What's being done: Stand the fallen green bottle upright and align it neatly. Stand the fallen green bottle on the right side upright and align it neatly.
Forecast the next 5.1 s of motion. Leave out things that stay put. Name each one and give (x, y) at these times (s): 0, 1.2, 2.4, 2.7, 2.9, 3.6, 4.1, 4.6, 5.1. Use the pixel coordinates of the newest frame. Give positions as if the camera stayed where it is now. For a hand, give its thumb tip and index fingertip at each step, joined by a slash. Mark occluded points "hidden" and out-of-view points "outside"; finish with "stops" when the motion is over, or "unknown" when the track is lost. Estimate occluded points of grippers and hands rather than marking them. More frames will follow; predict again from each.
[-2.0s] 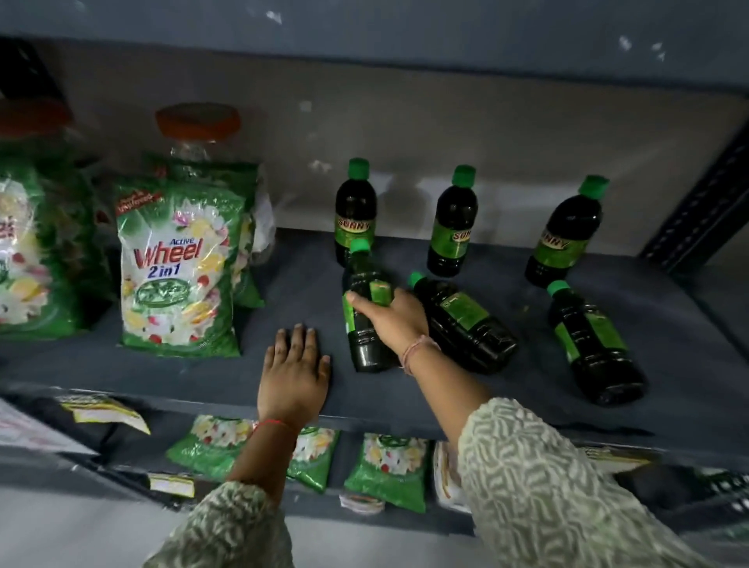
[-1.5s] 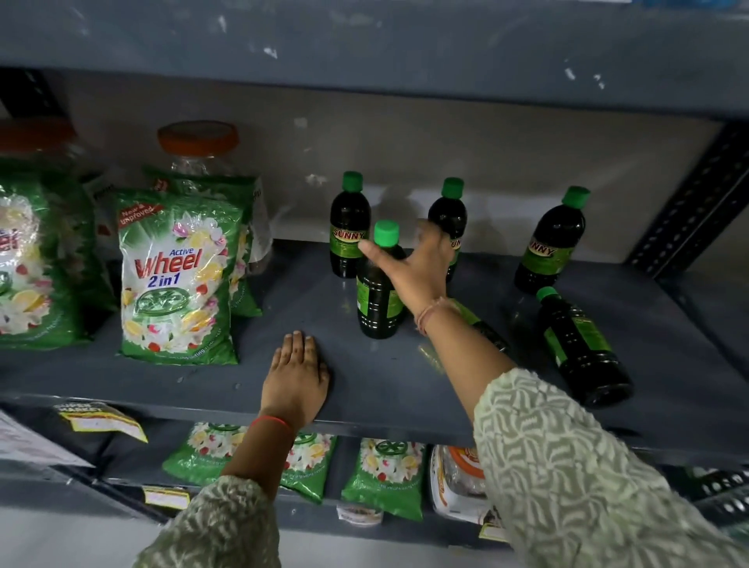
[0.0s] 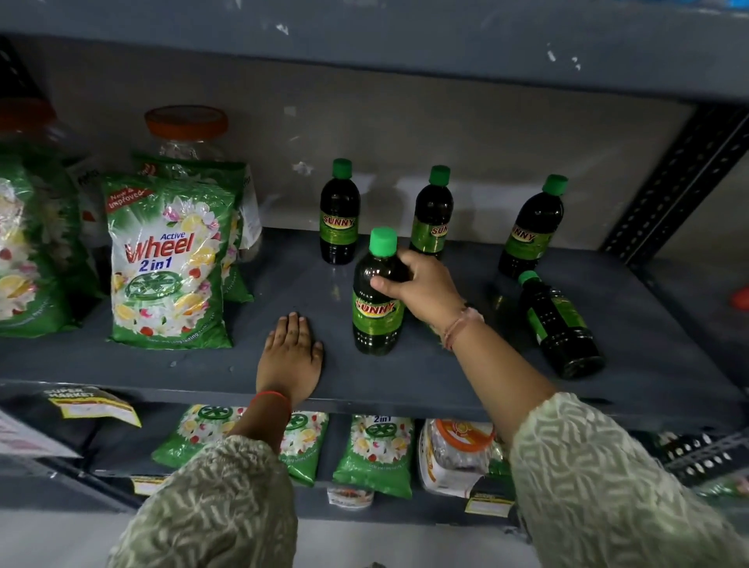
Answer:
dark Sunny bottle with green cap: (378, 297) (381, 336) stops
dark Sunny bottle with green cap: hidden (454, 278) (451, 280) (453, 281) (451, 281) (449, 331) (448, 337) stops
dark Sunny bottle with green cap: (559, 326) (559, 326) (559, 326) (559, 326) (559, 326) (559, 326) (559, 326) (547, 319) (527, 290)
right hand: (369, 283)/(377, 257) (425, 292)/(464, 278) (439, 275)/(467, 252) (430, 290)/(471, 265) (439, 296)/(466, 268) (426, 381)/(452, 339) (454, 371)/(502, 325) (521, 305)/(558, 305) (487, 295)/(553, 285)

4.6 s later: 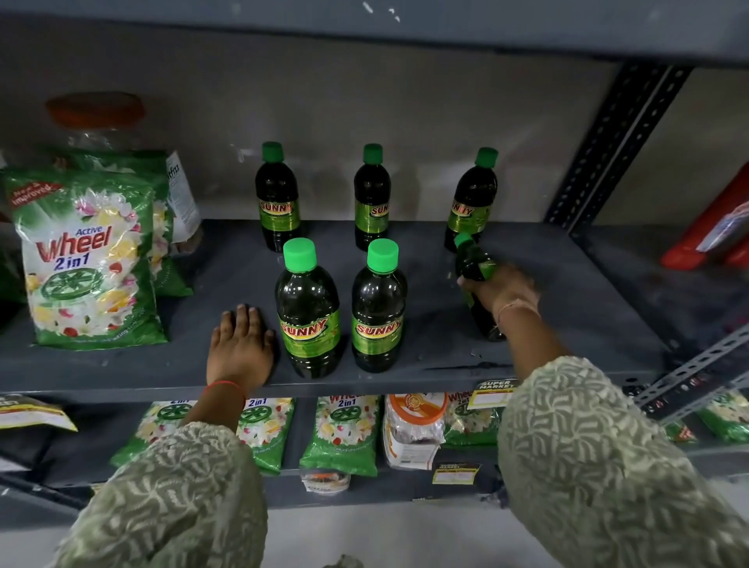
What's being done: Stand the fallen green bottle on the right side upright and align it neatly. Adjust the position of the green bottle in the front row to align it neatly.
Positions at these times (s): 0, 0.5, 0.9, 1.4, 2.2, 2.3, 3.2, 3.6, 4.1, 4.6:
dark Sunny bottle with green cap: (378, 309) (378, 309) (378, 309) (378, 309) (378, 309) (378, 309) (378, 309) (377, 312) (400, 317) (406, 314)
dark Sunny bottle with green cap: (482, 287) (456, 259) (452, 258) (451, 254) (446, 255) (445, 256) (452, 312) (452, 311) (540, 316) (555, 315)
left hand: (267, 329)/(252, 305) (267, 328)/(250, 304) (265, 328)/(250, 304) (271, 327)/(254, 305) (271, 329)/(255, 305) (271, 329)/(255, 305) (258, 363)/(247, 356) (409, 367)/(346, 344) (420, 370)/(375, 353) (426, 372)/(368, 357)
right hand: (458, 276)/(495, 274) (418, 267)/(485, 254) (426, 265)/(489, 238) (429, 291)/(462, 272) (417, 301)/(460, 270) (416, 302)/(460, 272) (422, 367)/(460, 325) (421, 364)/(469, 324) (499, 365)/(543, 333) (519, 372)/(570, 350)

